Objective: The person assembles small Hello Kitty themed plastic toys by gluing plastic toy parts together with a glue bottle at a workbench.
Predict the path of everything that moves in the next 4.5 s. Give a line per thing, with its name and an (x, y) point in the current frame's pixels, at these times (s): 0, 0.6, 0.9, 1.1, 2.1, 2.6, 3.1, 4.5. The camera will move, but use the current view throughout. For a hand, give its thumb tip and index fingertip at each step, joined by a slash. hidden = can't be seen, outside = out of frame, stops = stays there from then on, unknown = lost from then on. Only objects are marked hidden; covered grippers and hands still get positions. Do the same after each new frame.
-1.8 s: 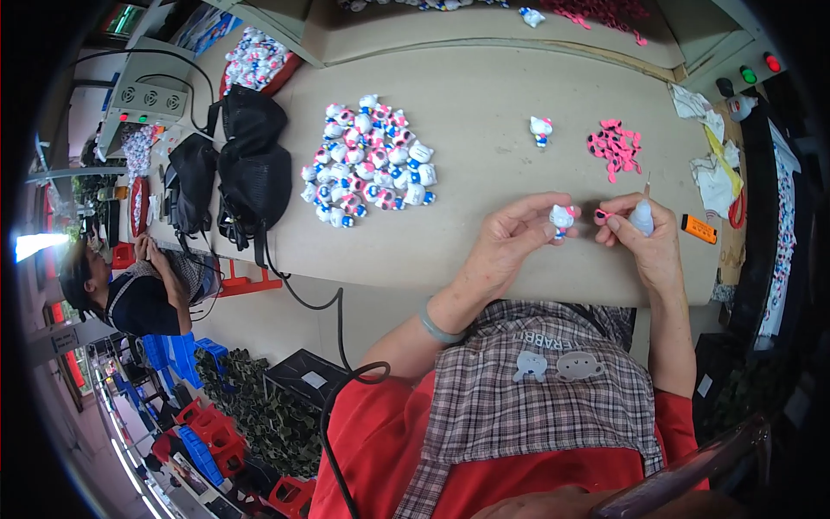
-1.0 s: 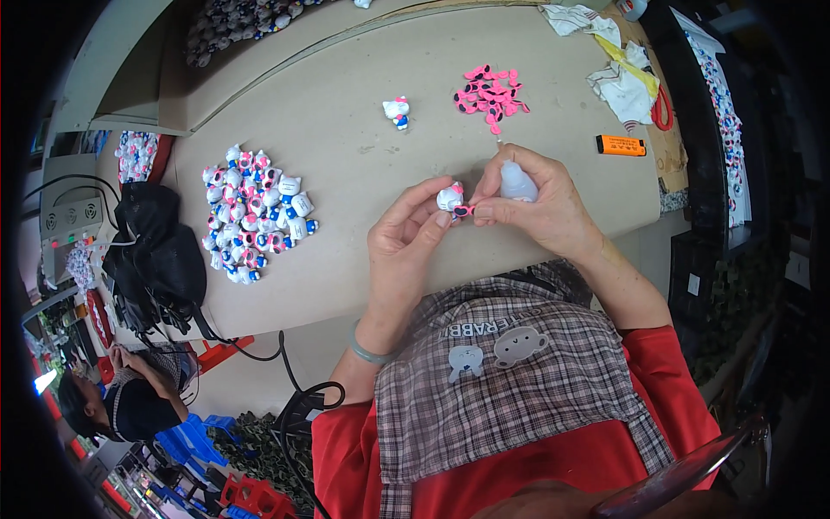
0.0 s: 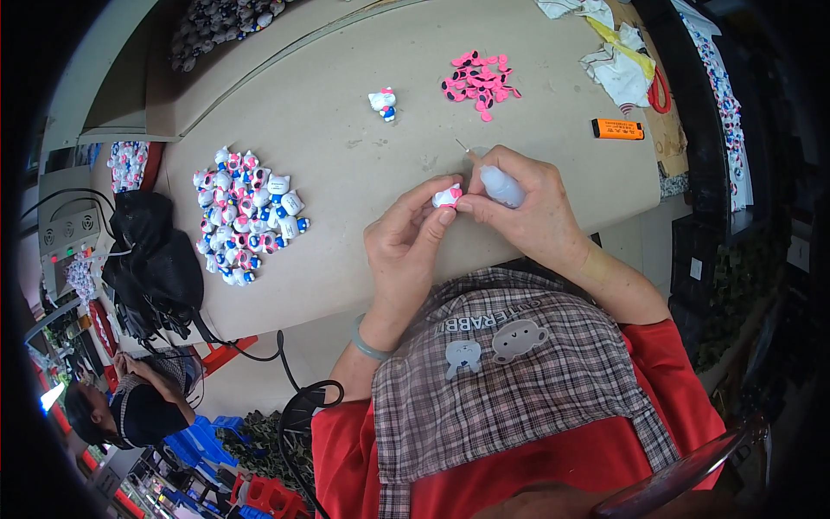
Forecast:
Hello Kitty figurine: (447, 197) (428, 195) (419, 197) (416, 194) hidden hidden hidden hidden
pink toy sunglasses: (456, 195) (428, 198) (419, 200) (415, 197) hidden hidden hidden hidden
small translucent glue bottle: (501, 186) (491, 171) (508, 173) (517, 174) (548, 156) (544, 159) (543, 166) (529, 180)
Hello Kitty figurine: (383, 104) (383, 104) (383, 104) (383, 104) (386, 99) (407, 164) (429, 194) (430, 192)
left hand: (452, 210)/(448, 180) (416, 200)/(427, 169) (398, 198)/(419, 171) (393, 194)/(413, 166) (384, 116)/(385, 92) (414, 176)/(409, 139) (433, 208)/(423, 166) (435, 205)/(425, 166)
right hand: (462, 199)/(483, 187) (449, 191)/(467, 186) (468, 191)/(483, 187) (480, 190)/(493, 185) (517, 161)/(521, 141) (525, 166)/(524, 127) (538, 167)/(538, 120) (515, 186)/(526, 139)

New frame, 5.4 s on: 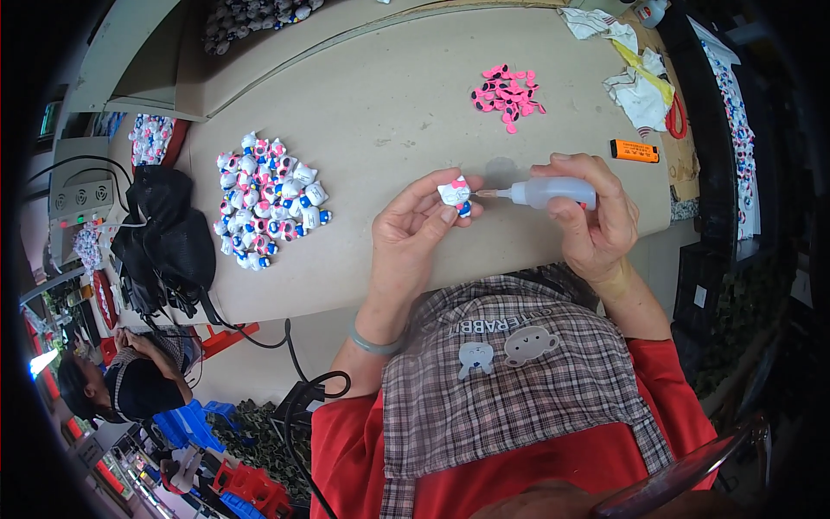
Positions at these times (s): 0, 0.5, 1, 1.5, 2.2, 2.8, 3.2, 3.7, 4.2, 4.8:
small translucent glue bottle: (554, 193) (552, 191) (547, 189) (576, 139) (528, 131) (554, 140) (546, 157) (536, 166) (532, 169) (530, 177)
pink toy sunglasses: hidden hidden hidden hidden hidden (515, 156) (506, 168) (494, 190) (483, 193) (480, 198)
left hand: (454, 208)/(456, 169) (452, 208)/(457, 171) (454, 206)/(458, 169) (447, 205)/(446, 167) (438, 207)/(437, 170) (443, 206)/(444, 169) (444, 207)/(445, 170) (457, 210)/(459, 175) (457, 206)/(458, 169) (461, 215)/(460, 176)
right hand: (540, 199)/(558, 153) (538, 197)/(557, 152) (535, 193)/(549, 152) (563, 145)/(562, 123) (527, 136)/(513, 119) (522, 150)/(520, 144) (514, 174)/(504, 158) (505, 193)/(503, 179) (495, 189)/(495, 180) (492, 192)/(495, 183)

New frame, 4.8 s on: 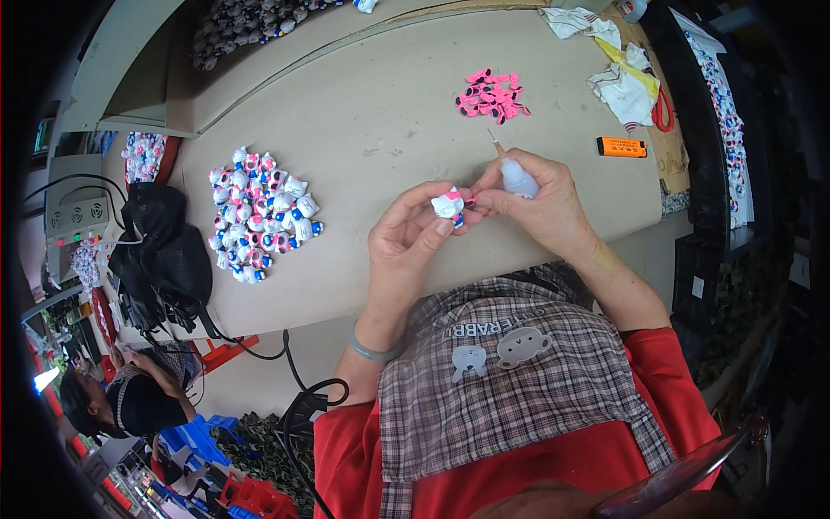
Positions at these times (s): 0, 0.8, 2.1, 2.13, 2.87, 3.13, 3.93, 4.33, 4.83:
small translucent glue bottle: (517, 179) (523, 204) (511, 203) (511, 203) (522, 194) (534, 187) (565, 62) (555, 68) (555, 68)
Hello Kitty figurine: (450, 206) (445, 210) (455, 207) (454, 207) (443, 208) (441, 207) (402, 217) (222, 262) hidden
pink toy sunglasses: (468, 202) (473, 214) (464, 203) (463, 204) (444, 209) (441, 208) hidden hidden hidden
left hand: (450, 220)/(448, 182) (431, 212)/(450, 182) (462, 220)/(458, 189) (462, 220)/(459, 190) (425, 205)/(445, 184) (421, 203)/(444, 183) (416, 223)/(409, 200) (235, 256)/(219, 247) (249, 227)/(237, 211)
right hand: (480, 196)/(483, 187) (485, 213)/(490, 200) (473, 208)/(479, 208) (473, 210)/(480, 209) (484, 204)/(490, 201) (499, 193)/(498, 184) (555, 74)/(554, 45) (419, 233)/(393, 179) (285, 235)/(263, 185)

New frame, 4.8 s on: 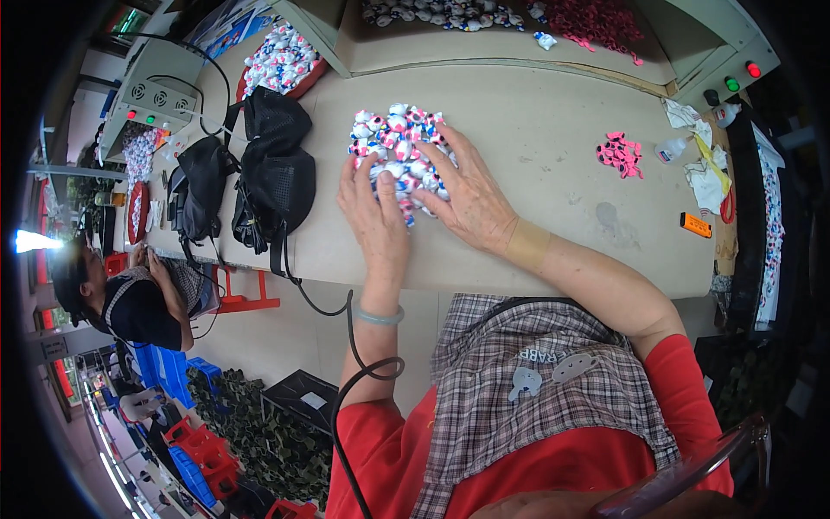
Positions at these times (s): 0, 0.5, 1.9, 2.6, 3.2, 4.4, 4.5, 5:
bunch of figurines with sunglasses: (402, 175) (456, 169) (602, 179) (643, 313) (647, 291) stops
bunch of figurines with sunglasses: (389, 125) (389, 125) (389, 125) (389, 125) (389, 125) (389, 125) (422, 110) (426, 106)
left hand: (386, 175)/(373, 158) (427, 146)/(431, 127) (607, 147)/(609, 120) (660, 297)/(661, 294) (661, 272)/(660, 271) (370, 107)/(358, 91) (391, 102)/(382, 86) (394, 82)/(415, 77)
right hand: (420, 196)/(423, 143) (453, 145)/(453, 123) (638, 158)/(631, 147) (657, 308)/(655, 300) (628, 310)/(627, 304) (461, 149)/(456, 131) (455, 108)/(453, 90) (422, 100)/(428, 83)

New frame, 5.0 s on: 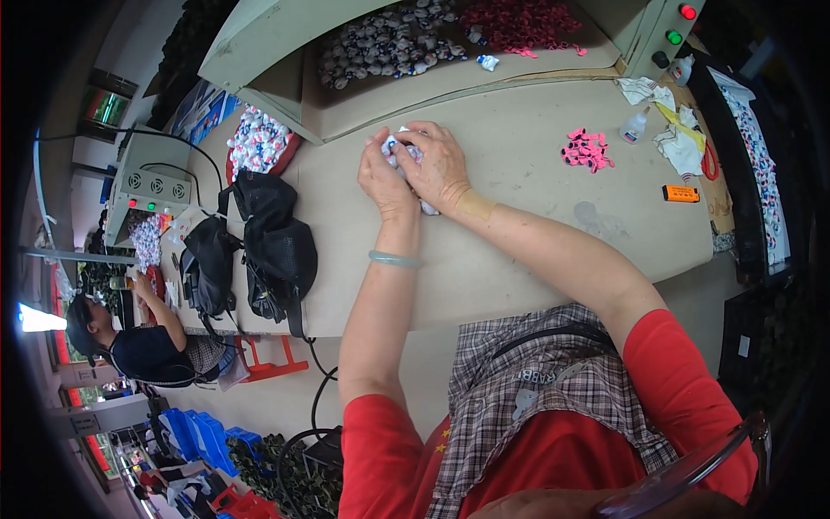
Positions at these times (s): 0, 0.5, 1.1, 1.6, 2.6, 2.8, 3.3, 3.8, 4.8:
bunch of figurines with sunglasses: (403, 154) (399, 129) (723, 244) (688, 294) (646, 284) (646, 284) hidden hidden hidden
heap of plain Hello Kitty figurines: (389, 45) (389, 45) (389, 45) (389, 45) (389, 45) (389, 45) (389, 45) (389, 45) (424, 67)
left hand: (370, 139)/(387, 130) (377, 134)/(386, 121) (732, 228)/(736, 219) (701, 275)/(703, 276) (691, 285)/(690, 283) (647, 299)/(650, 287) (400, 135)/(399, 125) (372, 74)/(364, 63) (389, 43)/(373, 34)
right hand: (398, 150)/(400, 133) (394, 144)/(395, 120) (723, 260)/(738, 237) (697, 293)/(702, 285) (631, 324)/(628, 322) (650, 324)/(646, 322) (570, 220)/(562, 213) (490, 73)/(479, 61) (410, 26)/(405, 15)

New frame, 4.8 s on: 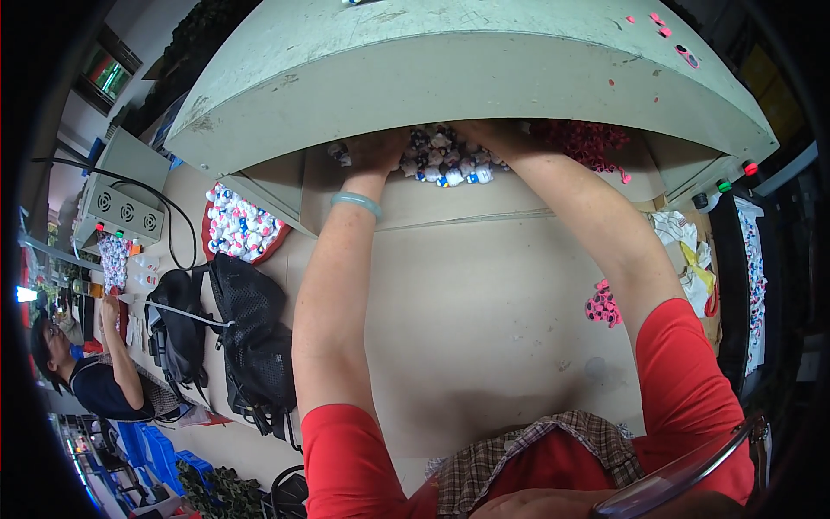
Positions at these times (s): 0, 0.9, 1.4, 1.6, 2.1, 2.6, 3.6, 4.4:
heap of plain Hello Kitty figurines: (441, 156) (443, 177) (443, 193) (450, 207) (450, 218) (453, 214) (455, 222) (447, 227)
left hand: (406, 115)/(388, 97) (415, 131)/(401, 109) (421, 143)/(401, 124) (426, 150)/(404, 134) (420, 148)/(406, 126) (402, 143)/(399, 127) (371, 223)/(373, 198) (464, 294)/(471, 271)
right hand: (439, 106)/(435, 88) (434, 126)/(440, 108) (433, 137)/(427, 120) (436, 152)/(431, 129) (431, 150)/(430, 132) (459, 140)/(456, 125) (487, 175)/(479, 164) (525, 246)/(511, 232)

